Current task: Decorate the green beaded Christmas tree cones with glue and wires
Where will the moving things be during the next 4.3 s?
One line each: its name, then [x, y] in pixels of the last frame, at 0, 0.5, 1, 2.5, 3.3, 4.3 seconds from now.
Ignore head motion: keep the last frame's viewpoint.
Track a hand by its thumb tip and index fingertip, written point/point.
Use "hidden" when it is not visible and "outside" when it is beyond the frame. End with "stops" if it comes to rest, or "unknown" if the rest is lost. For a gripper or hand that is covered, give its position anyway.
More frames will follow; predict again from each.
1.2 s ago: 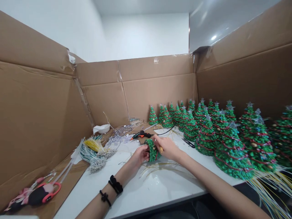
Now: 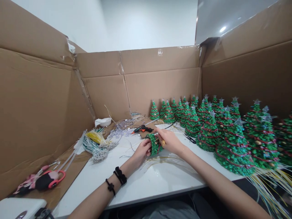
left hand: [155, 142]/[155, 142] [154, 142]/[152, 144] [155, 144]/[153, 146] [153, 141]/[151, 143] [152, 142]/[151, 144] [149, 141]/[149, 146]

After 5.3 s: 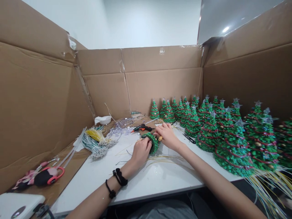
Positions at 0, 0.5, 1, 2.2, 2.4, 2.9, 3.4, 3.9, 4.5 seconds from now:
wooden-handled awl: [160, 139] [162, 138] [163, 137] [165, 138] [165, 139] [166, 136] [163, 133] [159, 138] [160, 137]

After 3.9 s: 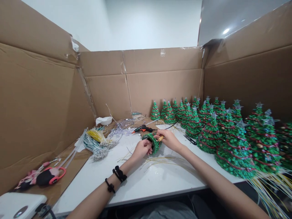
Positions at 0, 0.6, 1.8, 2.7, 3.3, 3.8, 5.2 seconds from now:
wooden-handled awl: [160, 139] [161, 138] [163, 132] hidden hidden [164, 127] [164, 129]
black and orange glue gun: [143, 128] [143, 128] [143, 128] [142, 130] [146, 117] [154, 125] [154, 127]
right hand: [155, 135]/[158, 139] [156, 134]/[158, 138] [157, 129]/[156, 133] [141, 135]/[144, 130] [149, 121]/[150, 120] [160, 128]/[158, 122] [160, 130]/[157, 124]

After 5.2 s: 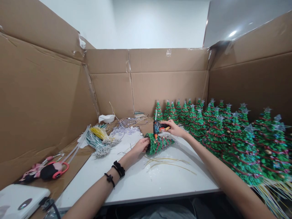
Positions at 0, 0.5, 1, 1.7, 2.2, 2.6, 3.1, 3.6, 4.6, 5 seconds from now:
wooden-handled awl: [167, 129] [168, 129] [168, 129] hidden hidden hidden [159, 134] [159, 135] [158, 133] [157, 133]
black and orange glue gun: [157, 127] [158, 127] [158, 127] [146, 128] [146, 129] [148, 127] stops
right hand: [163, 130]/[160, 124] [164, 130]/[160, 124] [164, 130]/[161, 125] [147, 131]/[151, 127] [148, 125]/[151, 127] [155, 132]/[151, 130] [154, 134]/[150, 132] [153, 136]/[150, 132] [153, 136]/[150, 129] [151, 135]/[150, 130]

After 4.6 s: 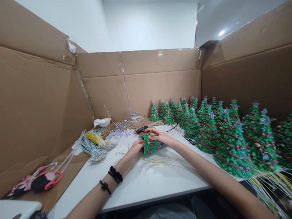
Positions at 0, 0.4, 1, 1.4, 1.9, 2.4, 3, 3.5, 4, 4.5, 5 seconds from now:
thin yellow wire: hidden hidden hidden hidden hidden [133, 168] [133, 173] stops
right hand: [149, 138]/[145, 131] [146, 137]/[145, 132] [147, 138]/[145, 132] [147, 138]/[145, 131] [146, 138]/[144, 131] [149, 138]/[146, 136] stops

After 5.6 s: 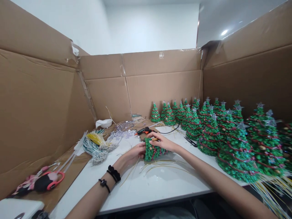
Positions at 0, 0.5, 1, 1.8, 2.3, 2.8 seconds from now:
wooden-handled awl: [156, 139] [155, 135] [163, 119] [151, 136] stops
right hand: [149, 142]/[147, 139] [151, 135]/[148, 133] [164, 120]/[160, 120] [149, 134]/[149, 137] [147, 132]/[149, 135] [147, 132]/[148, 136]

